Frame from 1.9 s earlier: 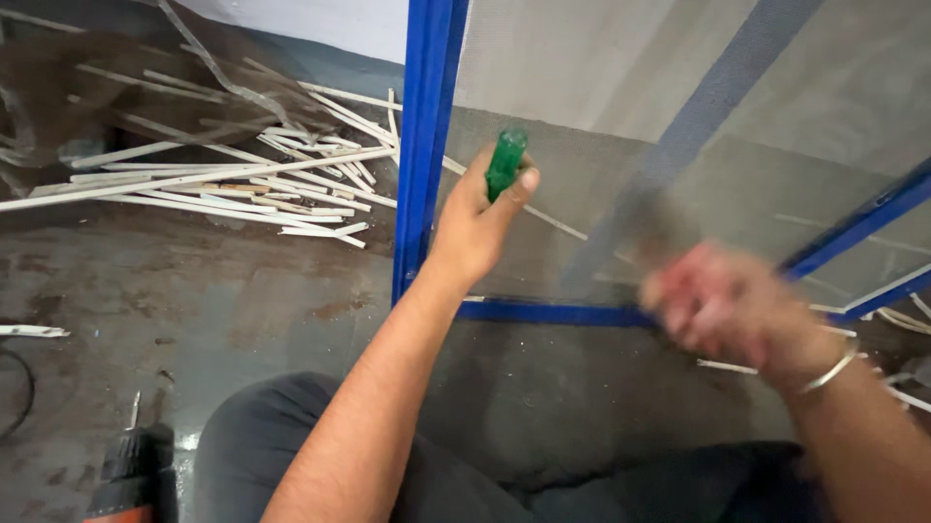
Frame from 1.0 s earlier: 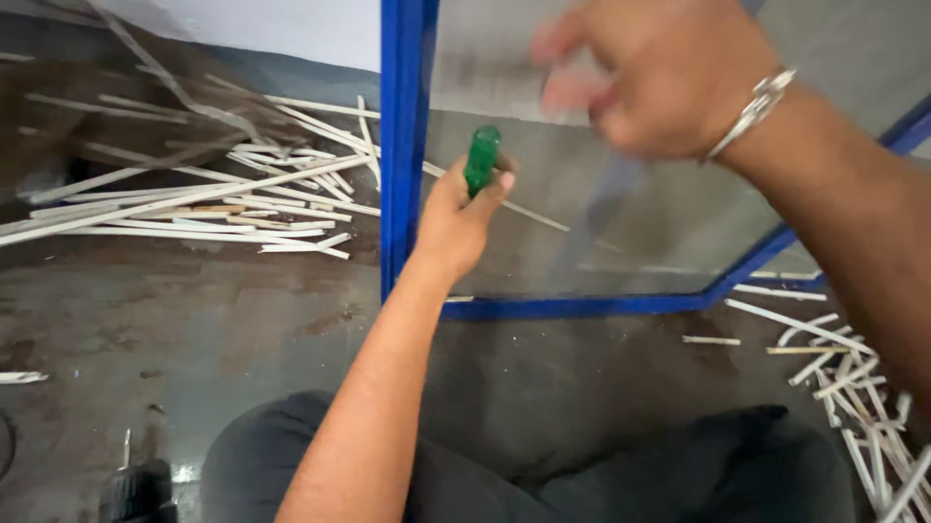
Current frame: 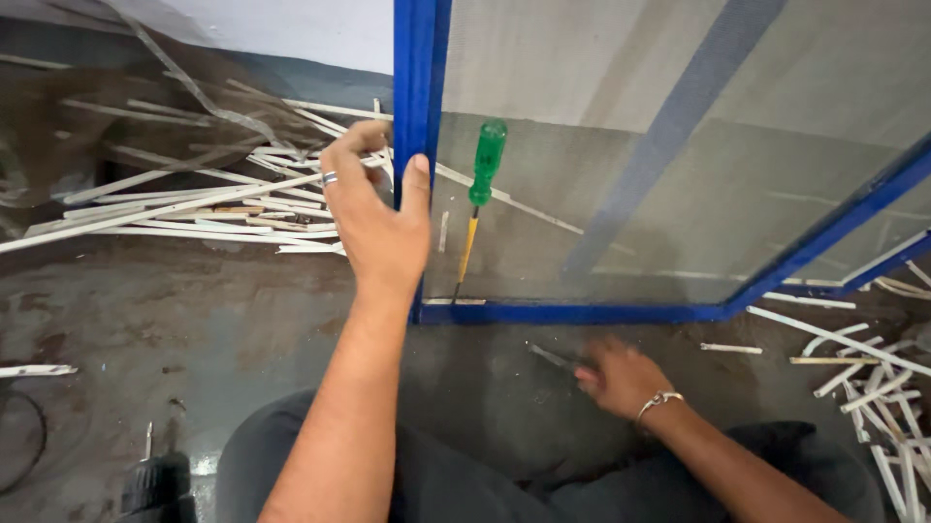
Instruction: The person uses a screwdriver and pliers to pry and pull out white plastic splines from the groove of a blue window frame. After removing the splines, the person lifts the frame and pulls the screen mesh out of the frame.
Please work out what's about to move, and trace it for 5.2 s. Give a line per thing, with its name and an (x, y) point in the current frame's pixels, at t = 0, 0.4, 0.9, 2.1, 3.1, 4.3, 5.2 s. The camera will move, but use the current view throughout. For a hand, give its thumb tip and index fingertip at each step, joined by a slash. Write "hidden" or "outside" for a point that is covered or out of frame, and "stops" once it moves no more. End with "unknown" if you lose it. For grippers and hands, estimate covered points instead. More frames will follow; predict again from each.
green-handled screwdriver with yellow shaft: (476, 211) (478, 222) (496, 410) (547, 367) (526, 288) (566, 367) (556, 289)
red-handled pliers: (575, 368) (582, 386) stops
left hand: (421, 164)/(389, 137) (423, 164)/(437, 177) (427, 161)/(428, 179) (430, 163)/(434, 174) (430, 164)/(428, 174) (428, 162)/(427, 180) (431, 159)/(425, 171)
right hand: (586, 374)/(581, 347) (460, 137)/(450, 129) outside/(513, 515) (576, 396)/(585, 389) (538, 295)/(579, 301) (602, 395)/(596, 375) (578, 301)/(578, 288)

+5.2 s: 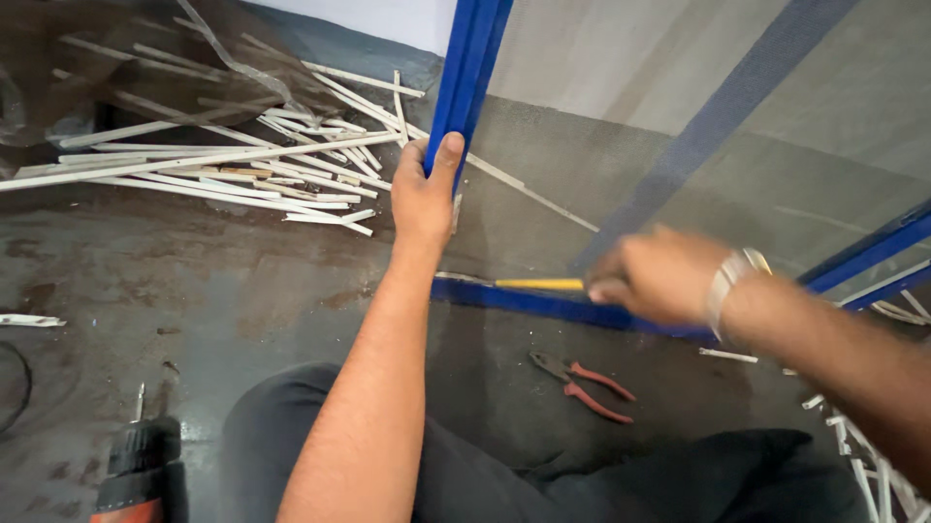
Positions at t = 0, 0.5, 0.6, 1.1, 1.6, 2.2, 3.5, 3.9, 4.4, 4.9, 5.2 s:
green-handled screwdriver with yellow shaft: (567, 285) (545, 280) (563, 302) (559, 361) (542, 338) (486, 361) (546, 381) (459, 413) (524, 384) stops
short bent white plastic spline: (463, 278) (463, 278) (463, 278) (466, 278) (461, 277) (459, 278) (526, 275) (503, 263) (536, 276) (504, 265) (546, 268)
right hand: (594, 299)/(592, 286) (569, 288)/(566, 283) (597, 315)/(591, 307) (587, 386)/(574, 364) (567, 387)/(578, 359) (492, 381)/(503, 418) (545, 394)/(541, 429) (475, 429)/(489, 462) (512, 392)/(517, 425) (518, 398)/(533, 423) (527, 381)/(518, 409)

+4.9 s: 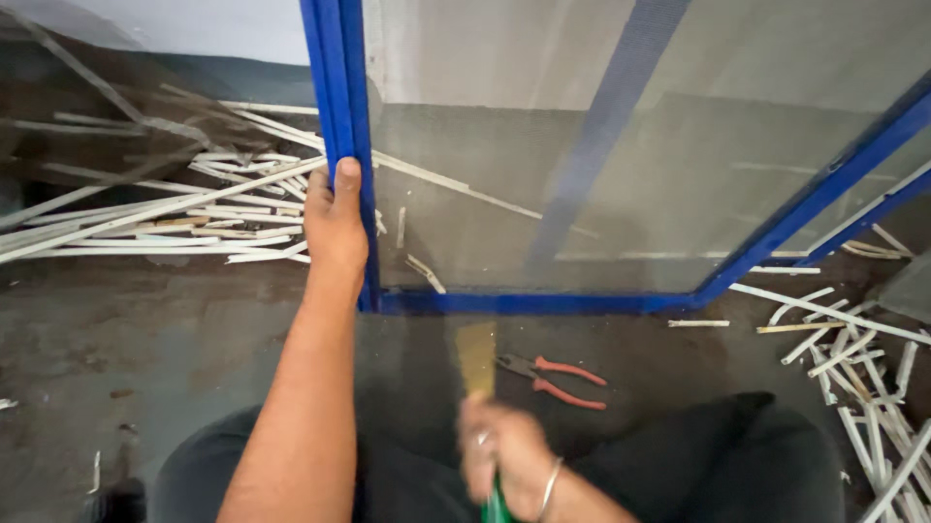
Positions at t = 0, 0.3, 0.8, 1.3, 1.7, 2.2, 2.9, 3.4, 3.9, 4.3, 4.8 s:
green-handled screwdriver with yellow shaft: (479, 389) (471, 390) (406, 441) (410, 429) (525, 376) (523, 354) stops
short bent white plastic spline: (426, 273) (463, 271) (422, 276) (430, 278) (430, 278) (429, 276) (460, 258) (472, 260) (433, 272) (478, 265) (473, 268)
blue window frame: (345, 139) (347, 140) (346, 141) (348, 140) (348, 137) (345, 151) (351, 150) (357, 160) (354, 147) stops
left hand: (348, 163)/(359, 174) (347, 160)/(359, 171) (351, 162)/(360, 177) (352, 157)/(359, 176) (441, 241)/(419, 262) (423, 266)/(425, 292) (462, 262)/(448, 274) (480, 261)/(460, 260) (422, 251)/(413, 259) (478, 289)/(472, 261) (478, 280)/(467, 266)
right hand: (470, 404)/(487, 429) (472, 387)/(465, 418) (424, 456)/(424, 484) (426, 452)/(424, 473) (544, 385)/(537, 376) (540, 316)/(545, 289) stops

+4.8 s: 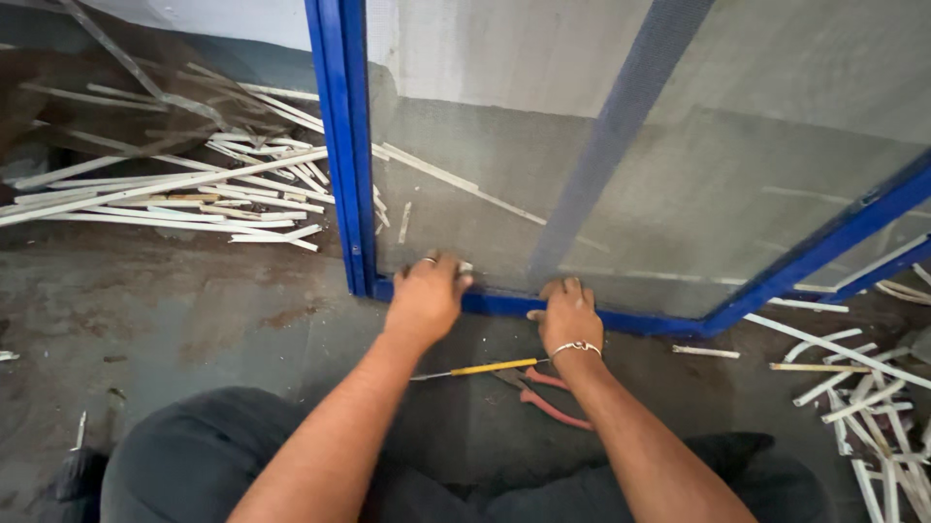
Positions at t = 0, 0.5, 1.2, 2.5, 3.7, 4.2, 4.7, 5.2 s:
short bent white plastic spline: (463, 269) (419, 269) hidden (409, 338) stops
blue window frame: (348, 138) (348, 134) (347, 134) (357, 97) (371, 100) (376, 95) (376, 87) (377, 72)
grey screen mesh sheet: (596, 145) (596, 145) (596, 145) (596, 145) (596, 145) (574, 61) (615, 52) (628, 27)
left hand: (468, 282)/(459, 267) (414, 258)/(408, 261) (484, 351)/(474, 312) (383, 219)/(344, 200) (387, 226)/(383, 211) (396, 215)/(384, 214) (396, 215)/(381, 214) (394, 201)/(378, 187)
right hand: (532, 319)/(545, 297) (531, 317)/(550, 290) (530, 317)/(552, 286) (514, 319)/(545, 289) (381, 255)/(402, 204) (392, 221)/(407, 223) (415, 244)/(430, 249) (398, 240)/(427, 220)

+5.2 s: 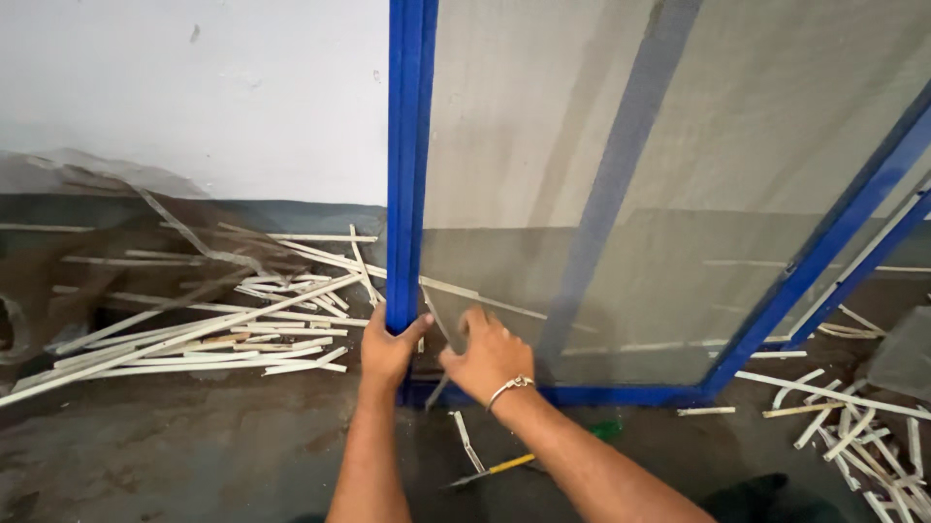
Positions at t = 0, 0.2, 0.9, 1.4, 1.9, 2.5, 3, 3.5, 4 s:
blue window frame: (404, 218) (402, 215) (411, 205) (412, 170) (410, 131) (434, 56) (453, 36) (447, 23) outside
grey screen mesh sheet: (626, 196) (614, 193) (625, 201) (659, 180) (649, 154) (674, 106) (756, 75) (792, 74) (897, 84)
left hand: (428, 316)/(411, 306) (426, 307)/(404, 288) (418, 294)/(395, 275) (419, 294)/(394, 274) (415, 268)/(391, 248) (433, 91)/(402, 81) (438, 93)/(401, 89) (430, 99)/(397, 96) (425, 102)/(389, 99)
right hand: (445, 348)/(465, 328) (427, 331)/(445, 295) (478, 319)/(489, 317) (467, 334)/(494, 306) (435, 200)/(448, 161) (469, 192)/(472, 187) (519, 206)/(523, 201) (701, 303)/(694, 305) (774, 325)/(771, 327)

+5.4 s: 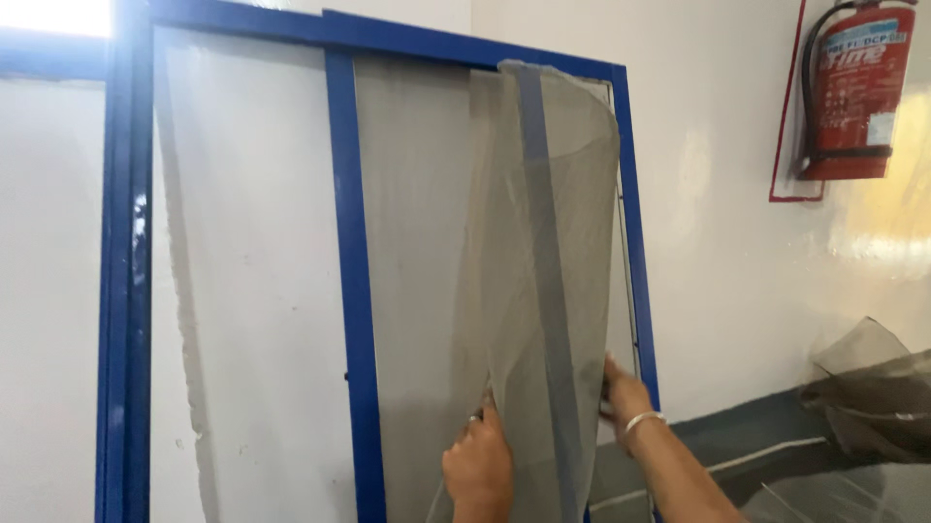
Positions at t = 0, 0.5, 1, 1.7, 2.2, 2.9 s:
grey screen mesh sheet: (545, 312) (543, 295) (542, 299) (553, 389) outside outside
left hand: (486, 430)/(483, 389) (477, 417)/(483, 389) (484, 419)/(488, 391) (545, 494)/(536, 468) outside outside
right hand: (608, 354)/(596, 363) (588, 392)/(570, 404) (506, 285)/(587, 230) (537, 373)/(550, 317) outside (638, 509)/(699, 477)

